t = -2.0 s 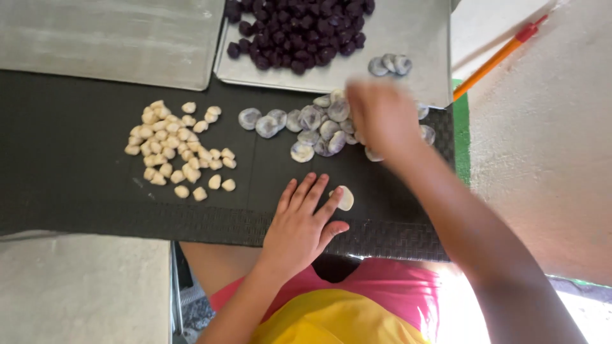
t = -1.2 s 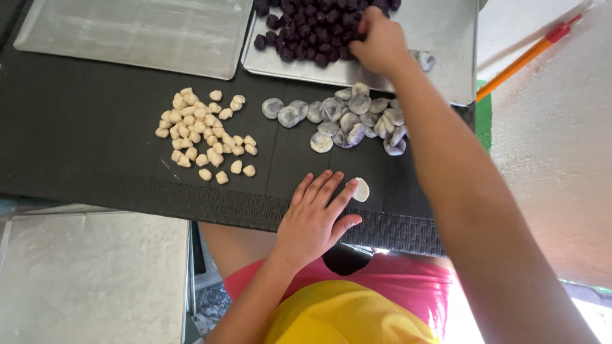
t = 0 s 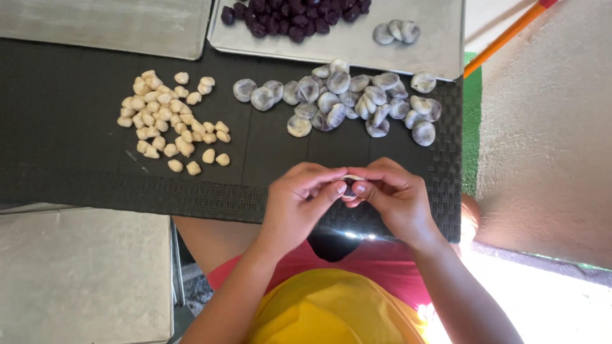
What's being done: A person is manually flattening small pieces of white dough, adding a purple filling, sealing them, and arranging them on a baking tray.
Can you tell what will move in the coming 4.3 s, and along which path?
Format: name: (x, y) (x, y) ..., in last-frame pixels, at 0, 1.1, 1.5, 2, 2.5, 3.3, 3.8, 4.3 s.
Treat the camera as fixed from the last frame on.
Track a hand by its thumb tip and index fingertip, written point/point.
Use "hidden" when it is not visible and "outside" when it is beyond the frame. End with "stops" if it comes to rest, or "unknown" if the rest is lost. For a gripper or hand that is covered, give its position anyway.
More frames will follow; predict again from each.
empty metal baking tray: (100, 17) (100, 17) (100, 17) (100, 17) outside outside (16, 20) (191, 195)
white dough wrapper: (351, 186) (332, 183) (336, 187) (334, 184) outside (470, 68) stops
left hand: (342, 189)/(342, 169) (336, 194)/(335, 169) (337, 206)/(317, 163) (124, 63)/(131, 58) outside/(91, 20) outside outside unknown
right hand: (349, 189)/(351, 172) (339, 196)/(341, 175) (333, 203)/(336, 168) (338, 189)/(329, 177) outside (438, 289)/(435, 299) (407, 312)/(420, 336) (499, 292)/(426, 229)

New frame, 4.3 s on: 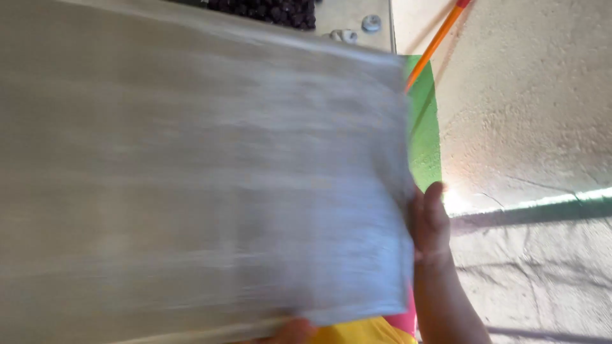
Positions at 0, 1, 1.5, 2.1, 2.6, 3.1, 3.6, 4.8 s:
empty metal baking tray: (191, 177) (350, 210) (350, 212) stops
filled dough disc: hidden hidden hidden hidden (283, 87) hidden hidden (240, 166)
filled dough disc: hidden hidden hidden hidden (378, 99) hidden hidden (267, 163)
right hand: (438, 184)/(383, 164) (469, 192)/(458, 212) (505, 198)/(506, 175) (389, 107)/(388, 103) (372, 101)/(381, 87) (365, 66)/(373, 57) (394, 66)/(396, 66) (266, 173)/(265, 151)

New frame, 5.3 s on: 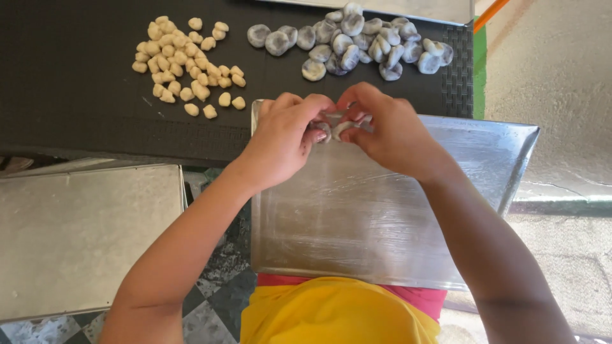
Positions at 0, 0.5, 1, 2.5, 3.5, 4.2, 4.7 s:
filled dough disc: hidden hidden hidden (283, 39) (374, 129) hidden hidden
filled dough disc: hidden hidden (431, 60) (431, 87) (409, 130) hidden hidden
filled dough disc: (259, 35) (259, 35) (261, 35) hidden hidden (422, 135) (424, 134)
filled dough disc: hidden hidden hidden hidden (425, 120) (447, 123) (442, 134)
left hand: (323, 134)/(328, 110) (329, 136)/(322, 123) (256, 22)/(259, 15) (277, 37)/(274, 25) (377, 140)/(382, 122) (428, 135)/(447, 115) (427, 139)/(431, 127)
right hand: (344, 138)/(342, 107) (342, 132)/(346, 113) (347, 120)/(352, 113) (424, 90)/(423, 79) (410, 137)/(410, 115) (449, 135)/(452, 101) (445, 141)/(451, 116)

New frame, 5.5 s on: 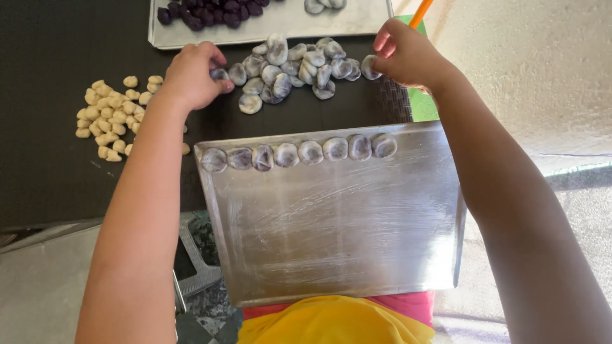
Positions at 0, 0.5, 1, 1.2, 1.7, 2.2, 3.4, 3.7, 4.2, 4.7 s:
filled dough disc: (351, 69) (350, 69) (431, 127) (412, 142) hidden hidden (410, 141) stops
filled dough disc: (219, 76) (232, 63) (260, 88) (309, 100) (454, 136) (443, 139) (432, 138) stops
filled dough disc: (371, 67) (409, 85) (458, 109) (440, 128) (481, 132) (463, 135) hidden hidden (457, 140) (457, 140)
filled dough disc: hidden hidden (349, 65) (349, 65) (349, 65) (349, 65) (349, 65) (346, 69) (258, 190) (243, 175)
filled dough disc: hidden hidden hidden hidden hidden hidden (316, 36) (273, 89) (199, 179) (201, 176)
filled dough disc: hidden hidden hidden hidden hidden hidden (367, 57) (360, 53) (281, 186) (286, 180)
left hand: (232, 84)/(224, 68) (248, 60)/(244, 50) (272, 87)/(274, 77) (314, 106)/(321, 92) (448, 134)/(458, 126) (439, 129)/(441, 130) (340, 42)/(325, 45) (320, 76)/(327, 62) (220, 190)/(212, 171) (229, 183)/(205, 171)
right hand: (371, 59)/(375, 48) (348, 75)/(358, 61) (439, 117)/(429, 106) (417, 145)/(417, 131) (477, 138)/(476, 119) (456, 138)/(457, 124) (366, 47)/(355, 51) (345, 75)/(353, 58) (257, 196)/(264, 179) (238, 178)/(250, 167)

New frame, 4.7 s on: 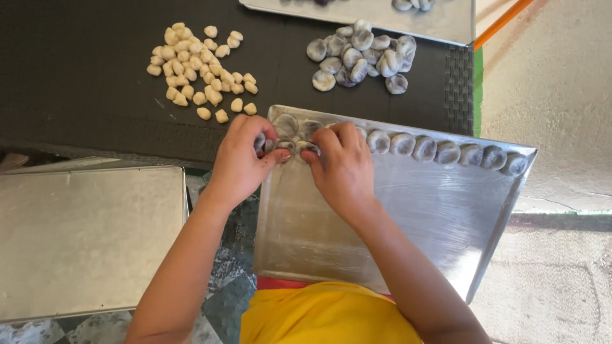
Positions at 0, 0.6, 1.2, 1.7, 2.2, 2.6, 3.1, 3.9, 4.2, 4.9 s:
filled dough disc: (260, 143) (328, 156) stops
filled dough disc: hidden hidden hidden hidden hidden hidden (359, 44) (378, 166) (377, 164) hidden
filled dough disc: hidden hidden hidden hidden hidden hidden (399, 53) (401, 168) (399, 165) hidden
filled dough disc: hidden hidden hidden hidden (363, 40) hidden hidden hidden hidden (407, 165)
filled dough disc: hidden hidden hidden hidden (426, 36) hidden hidden (415, 174) (421, 174) (436, 175)
left hand: (291, 155)/(272, 139) (336, 161)/(332, 152) (343, 196)/(336, 151) (355, 57)/(351, 67) (369, 46)/(382, 40) (372, 39)/(341, 37) (361, 43)/(365, 31) (382, 169)/(389, 153) (381, 170)/(385, 151) (433, 174)/(433, 171)
right hand: (303, 153)/(318, 144) (346, 160)/(356, 149) (337, 182)/(343, 142) (412, 54)/(392, 37) (427, 35)/(433, 17) (402, 53)/(416, 56) (402, 53)/(409, 45) (404, 170)/(406, 157) (398, 163)/(409, 151) (449, 170)/(455, 165)

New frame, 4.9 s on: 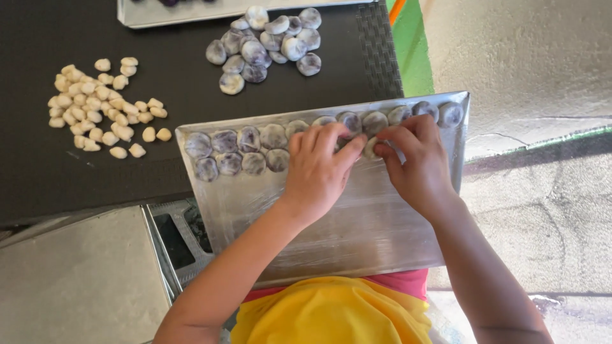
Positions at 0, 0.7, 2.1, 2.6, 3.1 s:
filled dough disc: hidden hidden (280, 29) (397, 144) (407, 143)
filled dough disc: hidden hidden (302, 39) (428, 137) (424, 139)
filled dough disc: hidden hidden hidden (469, 131) (447, 143)
left hand: (358, 153)/(358, 150) (351, 164)/(355, 129) (280, 34)/(278, 12) (398, 129)/(403, 115) (413, 151)/(412, 132)
right hand: (378, 142)/(382, 137) (363, 165)/(359, 132) (302, 43)/(311, 27) (439, 131)/(445, 114) (418, 140)/(436, 129)

